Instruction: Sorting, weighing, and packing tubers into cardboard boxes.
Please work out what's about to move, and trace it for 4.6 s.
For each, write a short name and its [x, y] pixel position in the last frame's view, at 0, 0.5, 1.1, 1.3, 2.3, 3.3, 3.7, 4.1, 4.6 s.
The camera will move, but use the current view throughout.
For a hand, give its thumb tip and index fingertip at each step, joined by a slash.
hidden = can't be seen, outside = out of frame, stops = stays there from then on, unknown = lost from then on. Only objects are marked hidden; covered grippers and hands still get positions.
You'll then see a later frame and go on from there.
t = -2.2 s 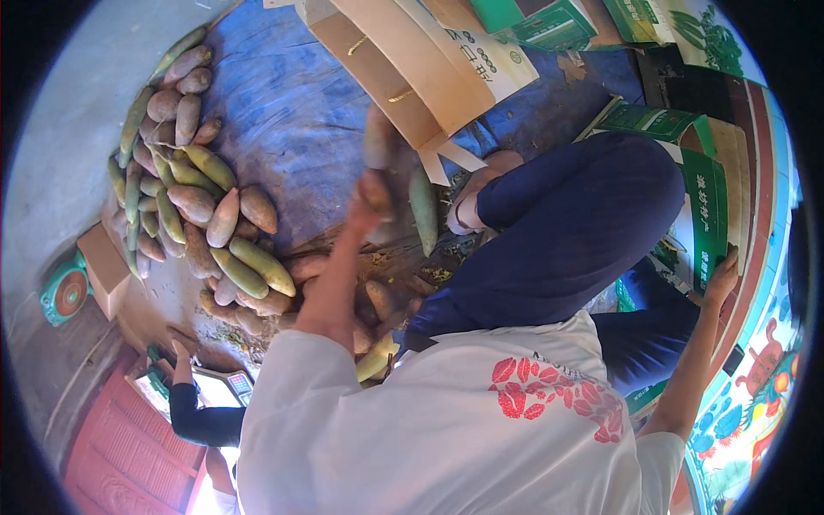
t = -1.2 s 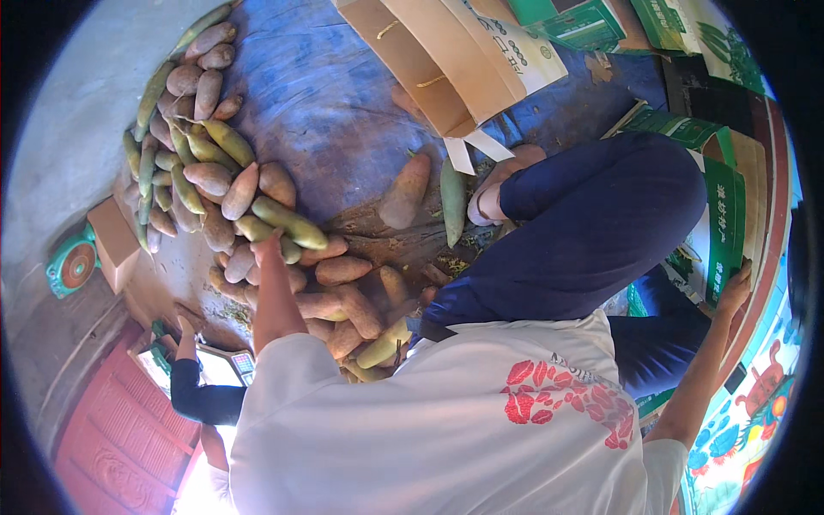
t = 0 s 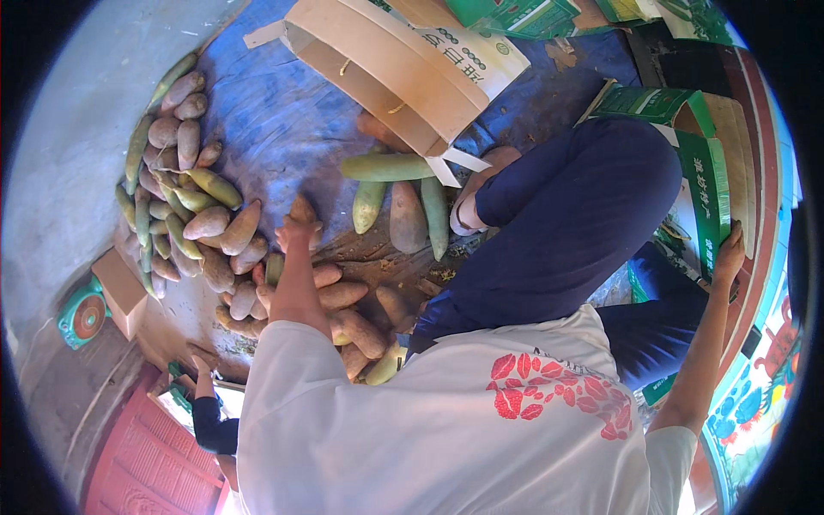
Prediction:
green cardboard box with rope handle: [695, 174] [689, 172] [701, 193] [740, 243] [688, 183] [699, 181] [708, 191] [732, 226] [732, 226]
plump brown sweet potato: [303, 216] [357, 214] [480, 178] hidden hidden hidden hidden hidden hidden
long green radish: [386, 167] [386, 167] [386, 167] [386, 167] [380, 161] [392, 185] [388, 173] [697, 192] [747, 200]
left hand: [320, 226]/[286, 217] [369, 226]/[341, 213] [395, 168]/[359, 121] [713, 240]/[698, 124] [360, 175]/[332, 159] [399, 207]/[373, 185] [394, 207]/[368, 199] [706, 256]/[684, 199] [550, 57]/[536, 43]
right hand: [740, 228]/[736, 220] [739, 223]/[735, 215] [741, 213]/[740, 202] [773, 253]/[771, 211] [735, 215]/[742, 213] [720, 211]/[725, 207] [719, 215]/[729, 204] [725, 249]/[770, 237] [746, 240]/[766, 232]

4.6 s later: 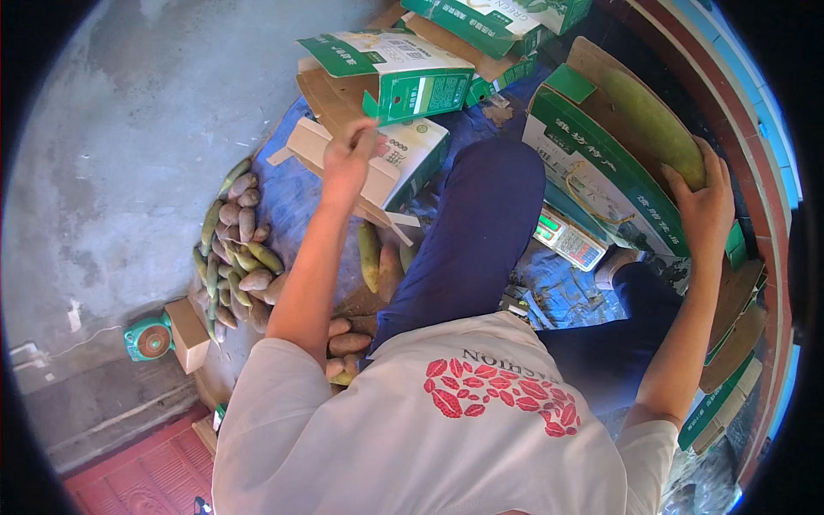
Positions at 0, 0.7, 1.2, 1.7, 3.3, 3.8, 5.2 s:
white and green cardboard box: [380, 165] [366, 157] [372, 143] [314, 141] [359, 133] [358, 135] [205, 375]
green cardboard box with rope handle: [615, 161] [611, 151] [617, 146] [623, 144] [624, 143] [628, 152] [607, 155]
long green radish: [654, 126] hidden hidden [618, 147] [618, 147] hidden hidden
left hand: [375, 132]/[377, 126] [370, 156]/[362, 150] [363, 91]/[365, 96] [320, 90]/[320, 89] [404, 119]/[375, 105] [404, 186]/[388, 167] [230, 370]/[228, 372]
right hand: [677, 170]/[697, 139] [663, 162]/[670, 162] [648, 159]/[652, 161] [646, 160]/[650, 159] [644, 162]/[645, 162] [637, 158]/[640, 159] [646, 151]/[647, 150]

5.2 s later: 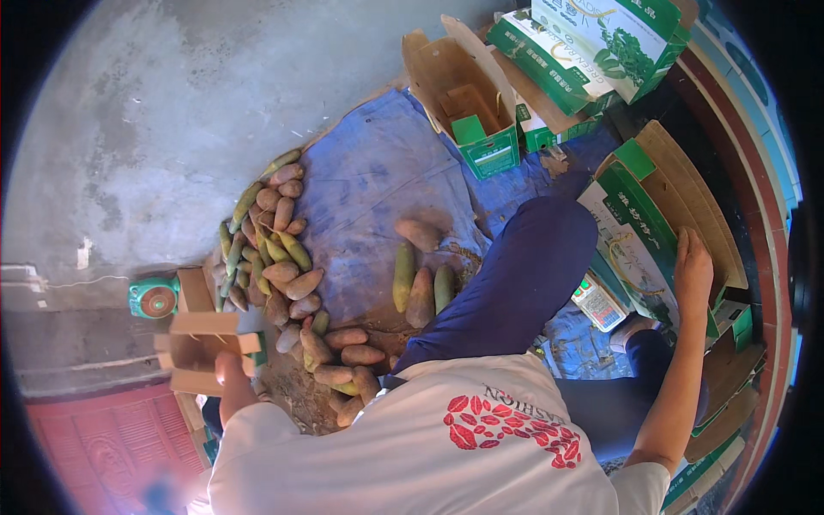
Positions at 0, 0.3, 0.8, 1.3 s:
white and green cardboard box: [210, 351] [234, 320] stops
left hand: [236, 352]/[232, 353] [290, 314]/[286, 319] [401, 245]/[394, 243] [427, 259]/[418, 251]

